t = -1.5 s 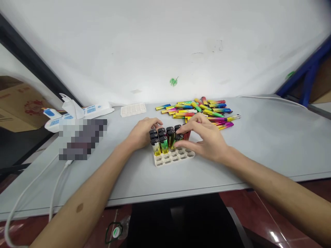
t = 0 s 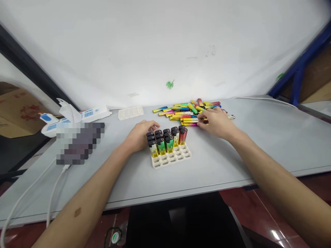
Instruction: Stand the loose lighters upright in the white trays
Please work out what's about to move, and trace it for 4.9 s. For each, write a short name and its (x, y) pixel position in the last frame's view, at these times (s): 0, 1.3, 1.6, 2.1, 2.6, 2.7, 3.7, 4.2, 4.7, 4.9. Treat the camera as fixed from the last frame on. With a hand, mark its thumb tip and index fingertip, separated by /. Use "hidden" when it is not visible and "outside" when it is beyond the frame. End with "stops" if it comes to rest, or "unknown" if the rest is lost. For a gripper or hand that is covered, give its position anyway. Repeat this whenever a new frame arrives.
silver and gold lighter: (203, 121) (195, 123) (199, 122) (200, 121) (201, 121) (201, 121) (191, 129) (180, 140) stops
right hand: (199, 123)/(200, 122) (186, 117)/(193, 118) (192, 108)/(195, 126) (196, 112)/(199, 124) (196, 111)/(199, 124) (195, 111)/(199, 125) (188, 123)/(194, 116) (178, 140)/(186, 135) (178, 144)/(185, 138) (178, 143)/(185, 138)

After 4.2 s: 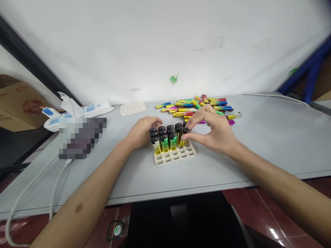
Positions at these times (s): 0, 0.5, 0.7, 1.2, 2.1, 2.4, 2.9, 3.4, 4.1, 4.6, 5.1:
magenta and gold lighter: hidden hidden hidden hidden (197, 124) (198, 119) (205, 114) (209, 114) (203, 114) (195, 131) (190, 138)
right hand: (182, 137)/(190, 131) (181, 141)/(189, 135) (182, 140)/(189, 135) (191, 120)/(195, 126) (198, 127)/(199, 126) (195, 116)/(199, 116) (201, 103)/(205, 120) (205, 103)/(211, 118) (201, 103)/(199, 116) (196, 129)/(198, 123) (191, 143)/(196, 134)

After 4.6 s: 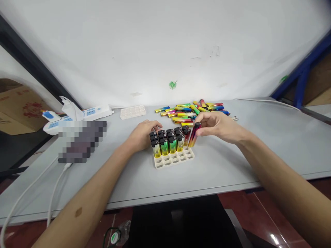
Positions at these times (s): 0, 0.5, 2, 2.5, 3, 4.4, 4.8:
magenta and gold lighter: (194, 135) (189, 141) stops
magenta and gold lighter: hidden hidden (206, 119) (200, 124) (201, 126) (200, 125) (194, 131)
right hand: (195, 133)/(197, 127) (190, 146)/(195, 137) (201, 104)/(196, 114) (194, 112)/(197, 124) (195, 116)/(203, 131) (194, 116)/(202, 125) (195, 124)/(198, 118)

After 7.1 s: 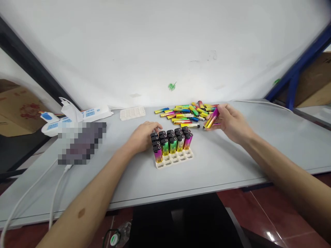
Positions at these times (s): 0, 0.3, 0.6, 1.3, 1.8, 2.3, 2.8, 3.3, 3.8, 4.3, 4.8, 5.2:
magenta and gold lighter: (212, 120) (203, 118) (208, 121) (207, 123) (203, 124) (202, 130) (168, 150) stops
magenta and gold lighter: (216, 130) (216, 130) (216, 130) (216, 130) (216, 130) (216, 130) (216, 130) (219, 128) (221, 127) (205, 113) (208, 122) (208, 123)
right hand: (217, 106)/(216, 114) (201, 104)/(198, 118) (207, 108)/(208, 125) (205, 111)/(209, 126) (199, 114)/(198, 124) (204, 122)/(205, 117) (168, 151)/(169, 149) (188, 137)/(187, 138) (218, 130)/(216, 130) (205, 106)/(207, 112) (206, 110)/(207, 126) (206, 114)/(208, 127)

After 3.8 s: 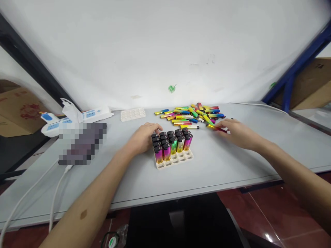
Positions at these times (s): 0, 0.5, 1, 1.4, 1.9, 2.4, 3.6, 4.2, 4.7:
magenta and gold lighter: (219, 129) (204, 115) (207, 123) (207, 125) (207, 124) hidden (175, 150) stops
right hand: (217, 131)/(214, 131) (204, 108)/(207, 114) (206, 112)/(207, 127) (205, 115)/(207, 129) (206, 115)/(206, 127) unknown

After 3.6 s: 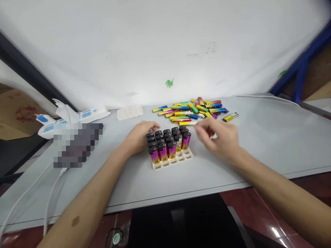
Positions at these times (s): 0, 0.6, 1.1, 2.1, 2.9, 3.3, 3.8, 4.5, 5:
green and gold lighter: hidden (215, 116) (212, 120) (214, 120) (193, 138) (181, 148) stops
green and gold lighter: hidden hidden hidden hidden hidden hidden hidden (204, 107) (215, 112)
right hand: (194, 129)/(193, 131) (212, 110)/(218, 110) (205, 110)/(210, 116) (211, 110)/(214, 126) (197, 134)/(198, 124) (185, 152)/(185, 148) (196, 112)/(199, 112) (211, 99)/(211, 100) (205, 106)/(208, 106)

